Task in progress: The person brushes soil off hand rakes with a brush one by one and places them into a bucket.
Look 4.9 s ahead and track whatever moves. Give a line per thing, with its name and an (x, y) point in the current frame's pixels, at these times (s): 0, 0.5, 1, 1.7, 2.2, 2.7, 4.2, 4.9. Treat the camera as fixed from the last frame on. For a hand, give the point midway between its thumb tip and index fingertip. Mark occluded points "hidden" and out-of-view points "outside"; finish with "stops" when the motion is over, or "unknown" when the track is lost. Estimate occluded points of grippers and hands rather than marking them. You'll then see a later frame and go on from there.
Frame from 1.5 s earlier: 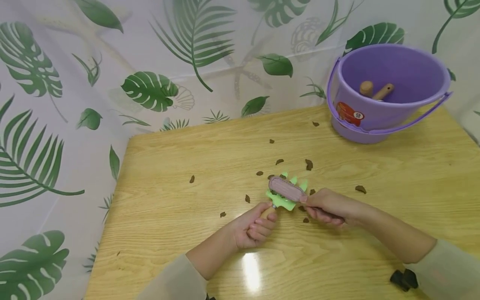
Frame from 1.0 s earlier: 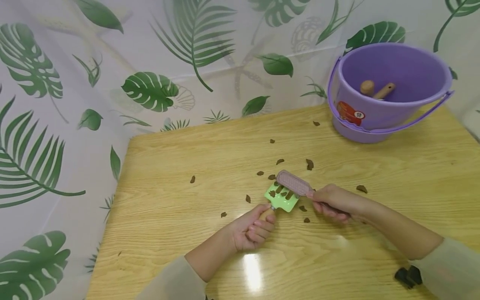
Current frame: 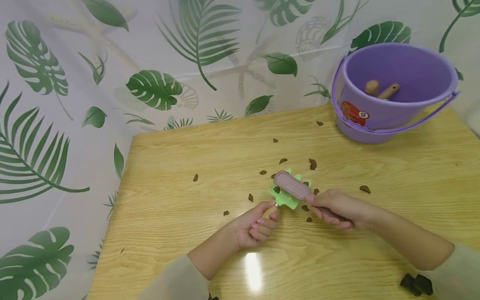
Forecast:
green hand rake with wooden handle: (281, 200) (282, 199) (283, 203) (284, 197) (281, 195) (279, 190) (279, 194) (274, 191)
mauve cleaning brush: (308, 196) (299, 202) (294, 198) (294, 171) (296, 173) (293, 191) (314, 176) (312, 175)
left hand: (277, 203) (278, 204) (280, 207) (282, 201) (279, 198) (275, 195) (275, 198) (273, 194)
right hand: (316, 203) (308, 209) (302, 205) (299, 181) (302, 181) (302, 198) (318, 183) (318, 182)

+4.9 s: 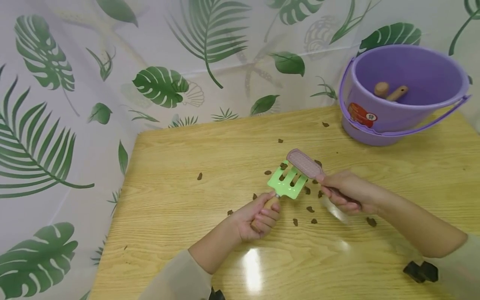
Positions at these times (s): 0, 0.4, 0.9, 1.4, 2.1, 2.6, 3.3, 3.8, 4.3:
green hand rake with wooden handle: (280, 191) (284, 193) (283, 199) (282, 198) (282, 197) (284, 201) (287, 209) stops
mauve cleaning brush: (319, 176) (307, 187) (311, 186) (318, 173) (325, 176) (319, 196) (309, 171) (316, 167) (308, 190)
left hand: (279, 195) (281, 197) (280, 203) (278, 203) (278, 201) (280, 205) (283, 214) stops
right hand: (324, 183) (316, 194) (316, 195) (321, 181) (330, 186) (329, 205) (313, 179) (319, 174) (315, 198)

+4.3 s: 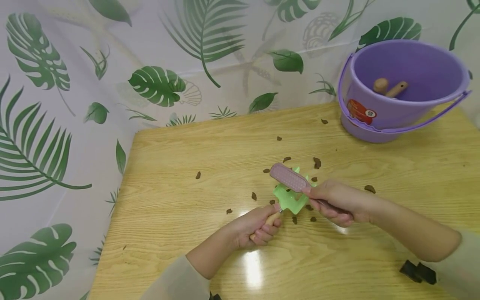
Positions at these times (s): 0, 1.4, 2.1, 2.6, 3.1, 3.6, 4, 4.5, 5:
green hand rake with wooden handle: (285, 204) (276, 200) (269, 197) (262, 190) (261, 180) (264, 180) (269, 184) stops
mauve cleaning brush: (306, 187) (336, 173) (338, 175) (336, 177) (334, 177) (308, 183) (287, 192) (290, 194) (301, 190)
left hand: (282, 209) (278, 211) (269, 210) (261, 202) (259, 187) (261, 183) (266, 184) (265, 188) (265, 189)
right hand: (313, 196) (336, 179) (339, 181) (339, 184) (341, 185) (315, 192) (295, 200) (297, 202) (306, 199)

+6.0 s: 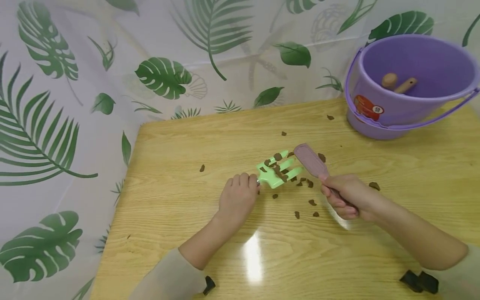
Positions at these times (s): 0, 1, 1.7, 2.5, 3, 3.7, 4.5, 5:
green hand rake with wooden handle: (265, 178) (274, 181) (270, 179) (262, 180) (265, 179) (276, 178) (273, 180) (271, 181)
mauve cleaning brush: (323, 175) (289, 189) (302, 180) (324, 175) (323, 168) (294, 184) (306, 176) (310, 175)
left hand: (262, 179) (270, 182) (266, 179) (259, 181) (261, 179) (274, 175) (270, 179) (269, 180)
right hand: (325, 183) (297, 195) (306, 187) (323, 180) (324, 175) (300, 191) (309, 184) (312, 182)

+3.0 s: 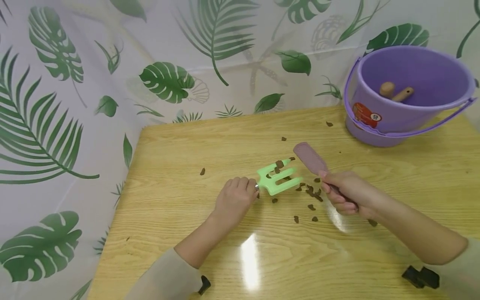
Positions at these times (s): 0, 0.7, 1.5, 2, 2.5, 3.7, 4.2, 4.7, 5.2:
green hand rake with wooden handle: (265, 182) (276, 182) (273, 184) (271, 184) (265, 179) (271, 180) (274, 180) (270, 182) (268, 172)
mauve cleaning brush: (323, 172) (294, 188) (305, 180) (310, 179) (330, 175) (306, 184) (295, 192) (306, 184) (340, 170)
left hand: (261, 182) (274, 179) (271, 183) (269, 184) (265, 182) (268, 180) (272, 180) (267, 182) (264, 174)
right hand: (323, 180) (300, 194) (309, 188) (312, 186) (327, 179) (312, 194) (299, 200) (306, 194) (338, 177)

